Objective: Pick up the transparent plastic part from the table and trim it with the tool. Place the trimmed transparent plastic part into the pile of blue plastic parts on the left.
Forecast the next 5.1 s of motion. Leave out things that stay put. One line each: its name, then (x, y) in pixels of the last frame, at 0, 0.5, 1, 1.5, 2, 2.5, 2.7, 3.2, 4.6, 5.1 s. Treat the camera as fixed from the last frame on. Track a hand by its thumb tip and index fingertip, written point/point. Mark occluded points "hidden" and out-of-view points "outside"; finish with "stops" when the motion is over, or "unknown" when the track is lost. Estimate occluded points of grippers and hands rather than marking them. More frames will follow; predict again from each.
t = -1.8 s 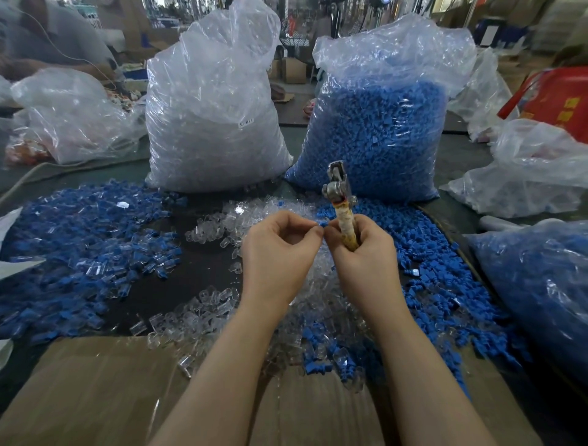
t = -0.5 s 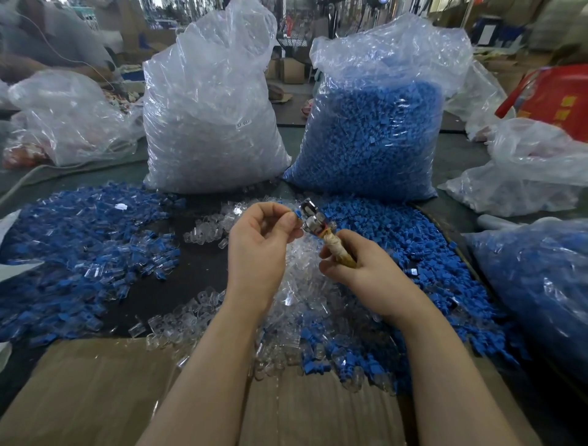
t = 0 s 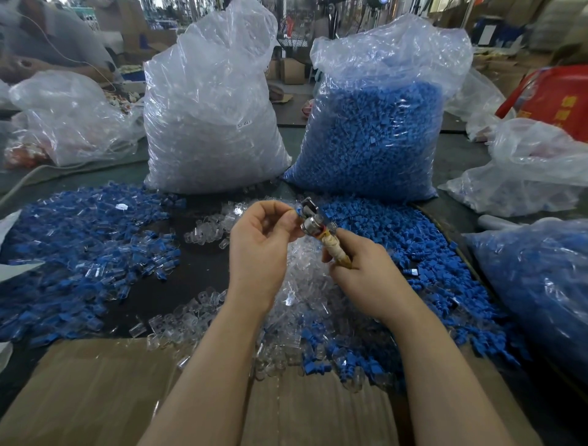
metal pliers with taped handle: (328, 238) (344, 228) (385, 238) (378, 252) (383, 241) (361, 245) (357, 255) (367, 222) (347, 205) (344, 224)
small clear plastic part with blue insert: (300, 215) (226, 213) hidden hidden hidden hidden hidden hidden hidden hidden
small clear plastic part with blue insert: hidden hidden hidden hidden (245, 242) (242, 219) (246, 220) (283, 226) (322, 221) (304, 217)
left hand: (293, 216)/(296, 213) (225, 219)/(228, 215) (128, 252)/(126, 243) (244, 256)/(245, 249) (246, 241)/(246, 240) (236, 219)/(241, 221) (242, 223)/(245, 219) (286, 231)/(279, 225) (323, 228)/(321, 220) (302, 219)/(299, 216)
right hand: (333, 266)/(330, 262) (338, 246)/(349, 247) (390, 251)/(398, 246) (389, 274)/(400, 274) (394, 262)/(404, 261) (365, 266)/(374, 271) (365, 273)/(373, 274) (356, 241)/(360, 244) (326, 225)/(329, 231) (331, 249)/(330, 248)

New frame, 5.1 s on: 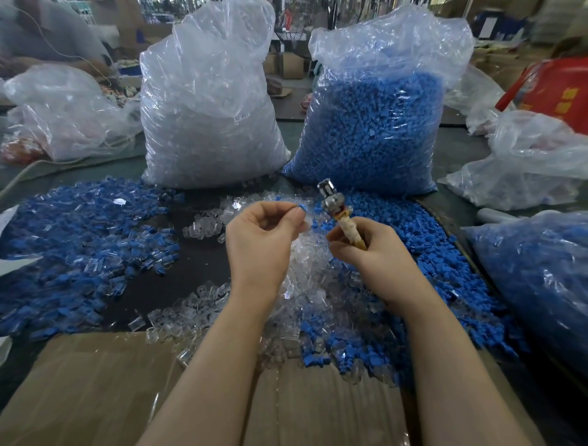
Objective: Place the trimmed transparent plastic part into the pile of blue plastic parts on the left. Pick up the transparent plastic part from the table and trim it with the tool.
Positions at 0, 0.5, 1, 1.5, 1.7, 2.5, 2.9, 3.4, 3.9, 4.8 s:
metal pliers with taped handle: (343, 217) (335, 233) (332, 233) (345, 227) (354, 234) (392, 239) (369, 243) (376, 229) (363, 196) (350, 192)
small clear plastic part with blue insert: (302, 210) (305, 208) (305, 209) (228, 207) hidden hidden hidden hidden hidden hidden
small clear plastic part with blue insert: hidden hidden hidden hidden hidden hidden hidden (251, 256) (292, 222) (312, 215)
left hand: (300, 212)/(297, 208) (301, 212)/(300, 207) (303, 215)/(302, 210) (226, 215)/(228, 211) (166, 230)/(169, 227) (251, 255)/(244, 231) (251, 264)/(252, 244) (245, 255)/(248, 255) (293, 225)/(287, 219) (311, 220)/(309, 214)
right hand: (330, 242)/(329, 241) (324, 258)/(325, 254) (336, 262)/(329, 261) (341, 249)/(348, 245) (347, 259)/(356, 243) (399, 266)/(429, 255) (385, 267)/(396, 262) (383, 246)/(395, 246) (345, 223)/(338, 220) (325, 216)/(336, 208)

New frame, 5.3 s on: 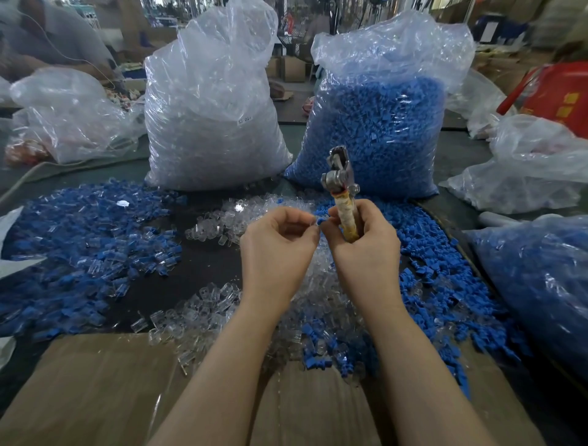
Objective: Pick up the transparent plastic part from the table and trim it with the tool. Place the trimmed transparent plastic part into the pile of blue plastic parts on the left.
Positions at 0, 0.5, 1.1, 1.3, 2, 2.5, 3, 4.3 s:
metal pliers with taped handle: (344, 197) (334, 203) (323, 227) (322, 229) (323, 232) (339, 227) (398, 240) (370, 205)
small clear plastic part with blue insert: (318, 222) (314, 226) (292, 207) (291, 206) (294, 205) (226, 204) hidden hidden
left hand: (317, 228)/(318, 222) (313, 226)/(309, 228) (285, 210)/(287, 207) (285, 209)/(286, 205) (289, 212)/(291, 207) (227, 211)/(226, 206) (128, 247)/(134, 236) (266, 216)/(268, 225)
right hand: (323, 221)/(333, 219) (321, 227)/(325, 224) (314, 249)/(323, 248) (312, 254)/(321, 250) (332, 260)/(327, 257) (343, 246)/(346, 246) (405, 264)/(417, 264) (351, 225)/(352, 229)

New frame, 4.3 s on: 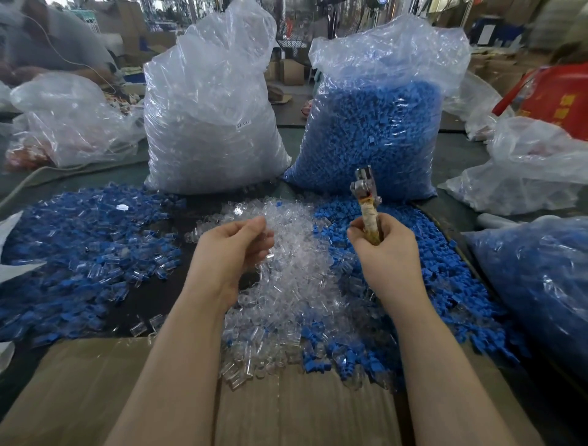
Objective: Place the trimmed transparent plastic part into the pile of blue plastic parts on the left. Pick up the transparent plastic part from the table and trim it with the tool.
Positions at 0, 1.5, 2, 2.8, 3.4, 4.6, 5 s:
metal pliers with taped handle: (368, 207) (351, 200) (341, 201) (326, 231) (327, 234) (380, 231) (384, 245)
small clear plastic part with blue insert: (262, 219) (323, 213) (320, 216) (298, 208) (298, 207) hidden hidden
left hand: (264, 218)/(267, 227) (320, 221)/(321, 213) (321, 219)/(321, 213) (291, 211)/(293, 208) (294, 213)/(294, 210) (144, 240)/(145, 234) (215, 229)/(216, 223)
right hand: (349, 227)/(351, 231) (328, 215)/(334, 222) (324, 224)/(326, 225) (316, 252)/(323, 251) (328, 263)/(322, 260) (384, 246)/(388, 253) (395, 266)/(401, 264)

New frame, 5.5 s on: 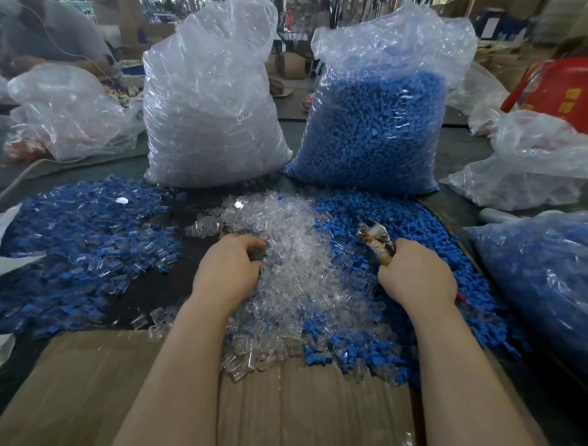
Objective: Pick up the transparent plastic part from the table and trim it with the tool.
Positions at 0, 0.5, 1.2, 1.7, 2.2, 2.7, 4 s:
metal pliers with taped handle: (378, 246) (377, 244) (377, 211) (360, 202) (351, 197) (344, 198) (334, 228)
small clear plastic part with blue insert: hidden hidden (288, 216) (307, 215) (316, 216) (324, 216) (307, 204)
left hand: (257, 260)/(265, 239) (255, 254)/(253, 250) (280, 220)/(289, 218) (303, 217)/(307, 213) (313, 221)/(314, 218) (321, 224)/(327, 213) (304, 209)/(304, 205)
right hand: (388, 263)/(395, 259) (387, 259)/(394, 256) (359, 226)/(366, 229) (345, 226)/(338, 218) (330, 216)/(332, 215) (331, 221)/(330, 217) (329, 255)/(323, 249)

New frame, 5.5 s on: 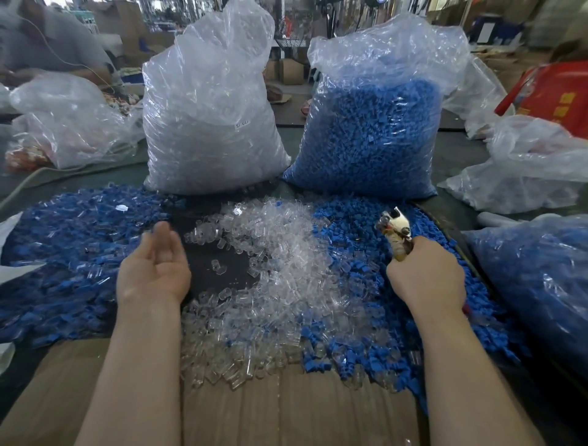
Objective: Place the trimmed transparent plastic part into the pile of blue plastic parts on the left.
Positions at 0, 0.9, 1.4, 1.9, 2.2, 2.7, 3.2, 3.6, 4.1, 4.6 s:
metal pliers with taped handle: (397, 238) (382, 250) (378, 219) (348, 214) (346, 213) (343, 212) (342, 212) (341, 216) (335, 236) (333, 239)
small clear plastic part with blue insert: hidden hidden (272, 248) (298, 228) (308, 226) (318, 225) (320, 226) (308, 222) (305, 216) (306, 214)
left hand: (159, 231)/(160, 224) (254, 276)/(253, 257) (274, 250)/(271, 246) (299, 234)/(293, 221) (308, 231)/(301, 226) (313, 230)/(312, 227) (320, 230)/(319, 224) (305, 226)/(304, 224) (299, 222)/(299, 218) (301, 223)/(303, 219)
right hand: (398, 259)/(408, 260) (391, 270)/(400, 266) (365, 235)/(371, 232) (330, 233)/(332, 231) (322, 228)/(332, 236) (322, 226)/(334, 237) (325, 227)/(327, 233) (326, 234)/(325, 233) (324, 256)/(324, 249) (335, 261)/(325, 258)

